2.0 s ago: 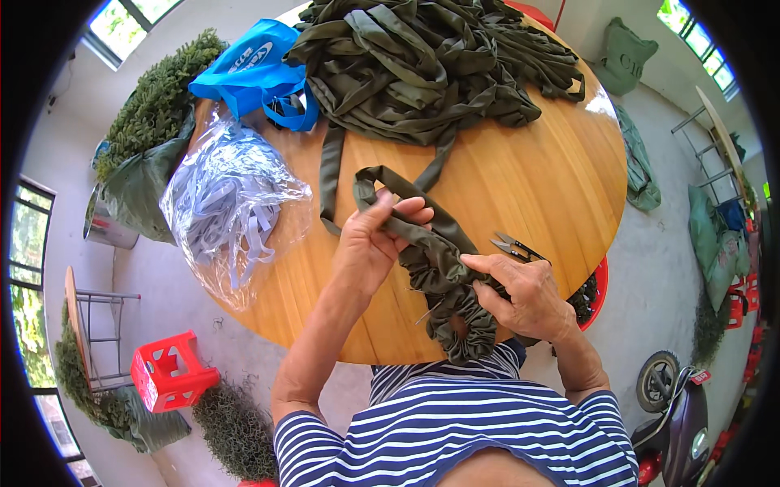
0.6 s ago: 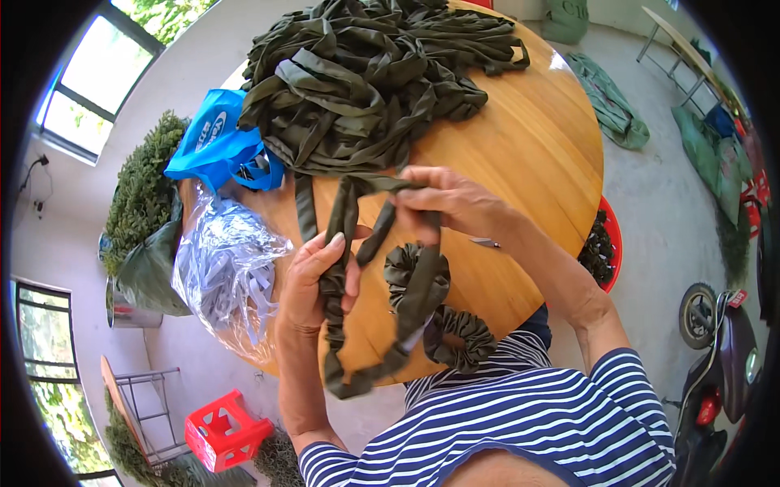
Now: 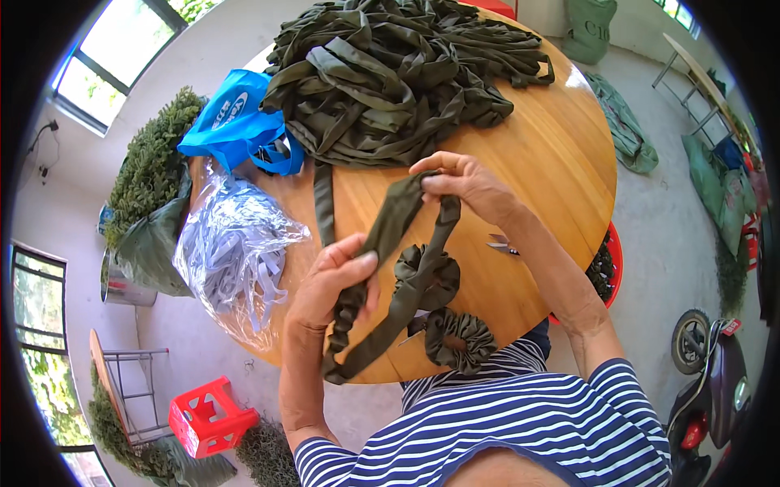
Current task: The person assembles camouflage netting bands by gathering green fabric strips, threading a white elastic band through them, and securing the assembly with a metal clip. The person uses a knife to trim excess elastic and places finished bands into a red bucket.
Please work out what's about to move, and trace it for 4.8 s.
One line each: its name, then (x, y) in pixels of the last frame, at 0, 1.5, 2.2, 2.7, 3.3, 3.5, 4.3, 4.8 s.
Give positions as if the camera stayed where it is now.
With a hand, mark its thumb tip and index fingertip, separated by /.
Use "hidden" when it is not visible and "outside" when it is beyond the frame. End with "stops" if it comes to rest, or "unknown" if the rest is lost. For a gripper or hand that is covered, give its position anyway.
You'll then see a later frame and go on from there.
olive green fabric tube: (396, 262) (421, 260) (430, 261) (432, 251) hidden hidden hidden hidden
left hand: (369, 248)/(384, 243) (356, 206)/(359, 187) (381, 207)/(395, 197) (408, 214)/(412, 212) (611, 200)/(611, 199) (632, 221)/(631, 222) (652, 281)/(650, 282) (645, 271)/(644, 274)
right hand: (431, 177)/(423, 165) (458, 271)/(436, 241) (461, 266)/(446, 231) (426, 265)/(434, 206) (460, 237)/(463, 227) (471, 241)/(475, 232) (481, 270)/(485, 261) (485, 272)/(489, 264)

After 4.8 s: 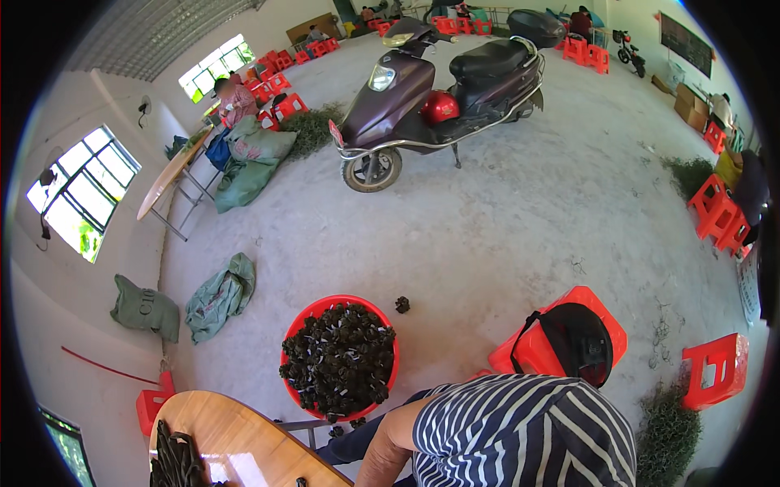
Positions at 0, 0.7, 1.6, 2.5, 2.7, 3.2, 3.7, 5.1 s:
left hand: (265, 403)/(269, 399) (264, 406)/(268, 403) (243, 441)/(248, 438) outside outside outside outside outside
right hand: outside outside outside outside outside outside outside (283, 439)/(283, 443)

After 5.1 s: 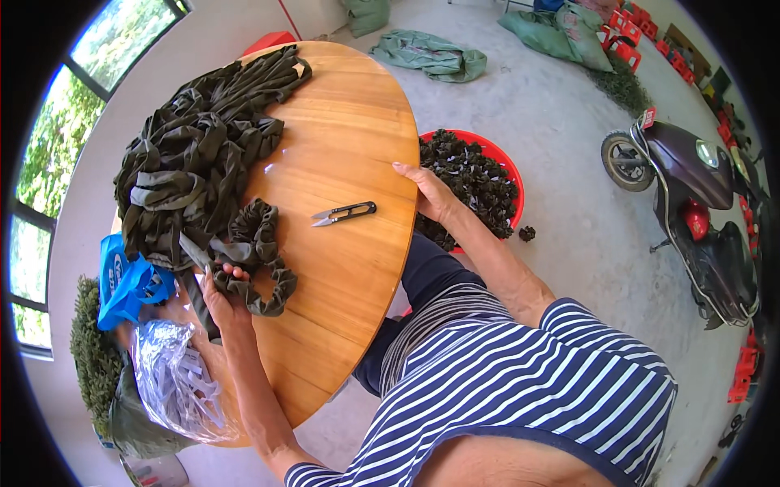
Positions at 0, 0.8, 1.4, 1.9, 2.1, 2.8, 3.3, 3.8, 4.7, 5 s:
olive green fabric tube: (250, 278) (237, 261) (244, 267) (247, 266) (247, 261) (258, 275) (262, 283) (245, 262) (250, 256) (265, 246)
left hand: (206, 269)/(216, 260) (202, 259)/(212, 254) (205, 255)/(214, 251) (208, 256)/(218, 249) (208, 251)/(219, 245) (216, 265)/(230, 262) (205, 265)/(218, 253) (270, 247)/(278, 240) (264, 244)/(279, 233) (239, 248)/(265, 231)
right hand: (397, 163)/(384, 164) (382, 163)/(377, 168) (383, 162)/(378, 169) (383, 163)/(377, 170) (381, 159)/(374, 167) (399, 182)/(388, 186) (443, 137)/(450, 125) (300, 265)/(273, 229) (302, 261)/(265, 215) (313, 240)/(284, 227)

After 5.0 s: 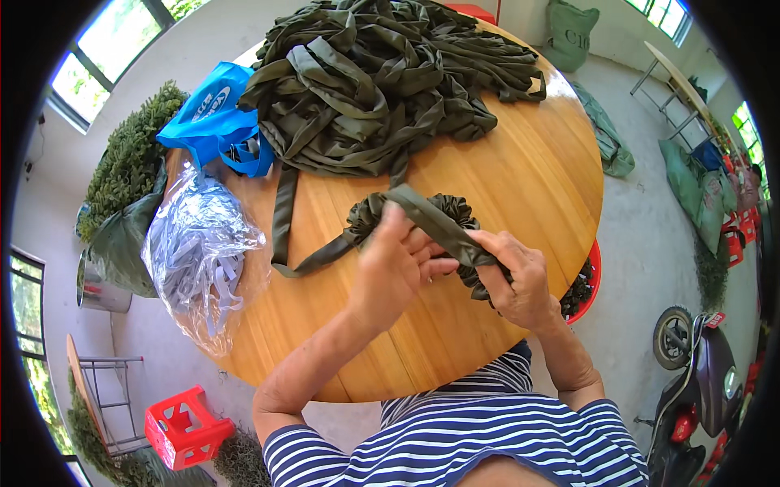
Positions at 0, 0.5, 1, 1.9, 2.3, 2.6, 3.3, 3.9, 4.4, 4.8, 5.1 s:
olive green fabric tube: (433, 229) (433, 250) (435, 247) (440, 248) (433, 256) (437, 257) (404, 234) (417, 243) (411, 243) (431, 258) (420, 245)
left hand: (407, 211)/(440, 213) (419, 236)/(428, 216) (373, 215)/(428, 214) (382, 217)/(448, 229) (422, 247)/(428, 219) (423, 249)/(436, 229) (388, 225)/(405, 214) (414, 236)/(437, 227) (436, 261)/(448, 239) (410, 235)/(467, 257) (417, 245)/(451, 243)
right hand: (479, 260)/(469, 231) (474, 276)/(460, 250) (482, 268)/(469, 250) (487, 256)/(480, 262) (485, 272)/(481, 278) (483, 266)/(478, 271) (440, 267)/(436, 223) (469, 281)/(461, 265) (457, 275)/(443, 241) (475, 298)/(452, 275) (468, 297)/(449, 271)

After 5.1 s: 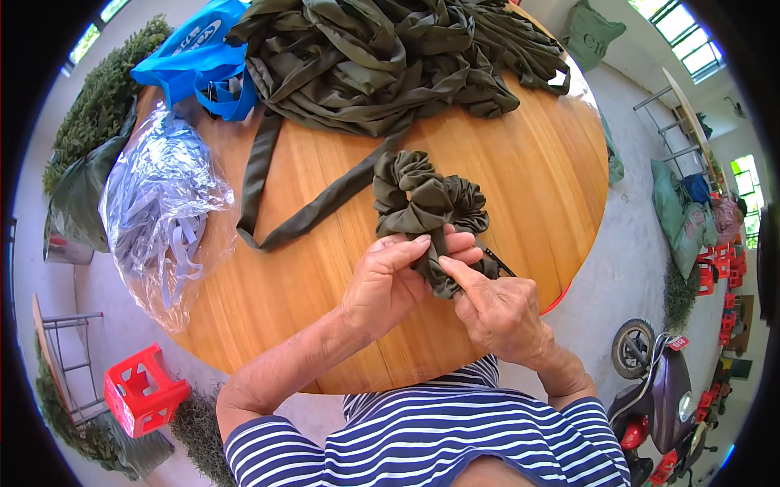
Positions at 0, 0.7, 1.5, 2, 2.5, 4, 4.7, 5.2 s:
olive green fabric tube: (420, 225) (417, 219) (429, 244) (437, 273) (436, 273) (395, 266) (388, 265) (393, 218)
long metal threading rod: hidden hidden (410, 219) (438, 235) (440, 242) (419, 145) (470, 138) (494, 120)
white elastic band: hidden hidden hidden hidden hidden (402, 212) (431, 196) hidden
left hand: (419, 226)/(455, 228) (412, 221)/(440, 217) (418, 223)/(446, 246) (445, 251)/(446, 277) (443, 254)/(436, 283) (391, 230)/(393, 247) (431, 246)/(419, 226) (396, 249)/(388, 219)
right hand: (465, 291)/(451, 261) (464, 273)/(467, 246) (464, 292)/(472, 282) (454, 175)/(461, 172) (456, 228)/(453, 205) (502, 253)/(518, 191) (466, 127)/(433, 165) (488, 102)/(465, 134)

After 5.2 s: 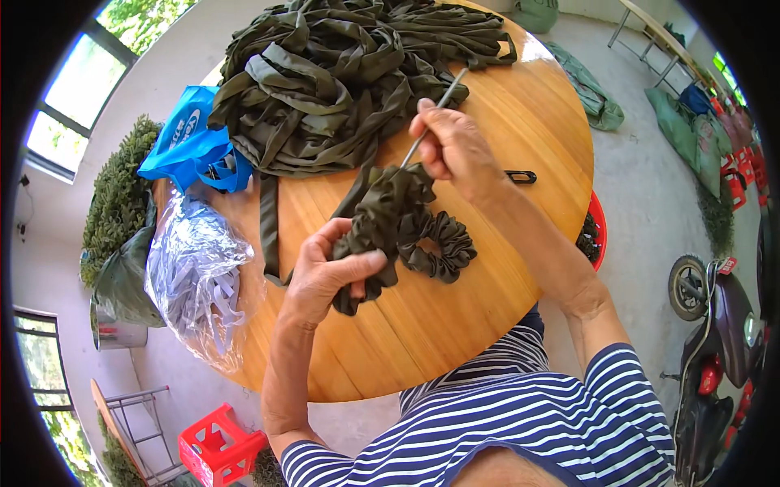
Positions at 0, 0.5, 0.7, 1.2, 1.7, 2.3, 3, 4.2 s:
olive green fabric tube: (375, 231) (397, 200) (399, 193) (406, 195) (410, 210) (400, 226) (387, 245) (367, 279)
long metal threading rod: (433, 118) (470, 98) (457, 101) (460, 98) (463, 115) (446, 126) (409, 113) (388, 184)
white elastic band: hidden hidden hidden hidden (424, 174) (394, 212) (373, 209) (368, 244)
left hand: (384, 256)/(374, 233) (375, 258)/(371, 246) (392, 231)/(377, 213) (391, 225)/(381, 217) (390, 238)/(386, 237) (386, 242)/(379, 224) (373, 221)/(375, 207) (357, 250)/(374, 262)
right hand: (420, 105)/(414, 140) (467, 80)/(454, 106) (455, 82)/(442, 113) (457, 79)/(446, 109) (471, 74)/(458, 106) (457, 80)/(448, 113) (389, 137)/(384, 143) (398, 235)/(385, 213)

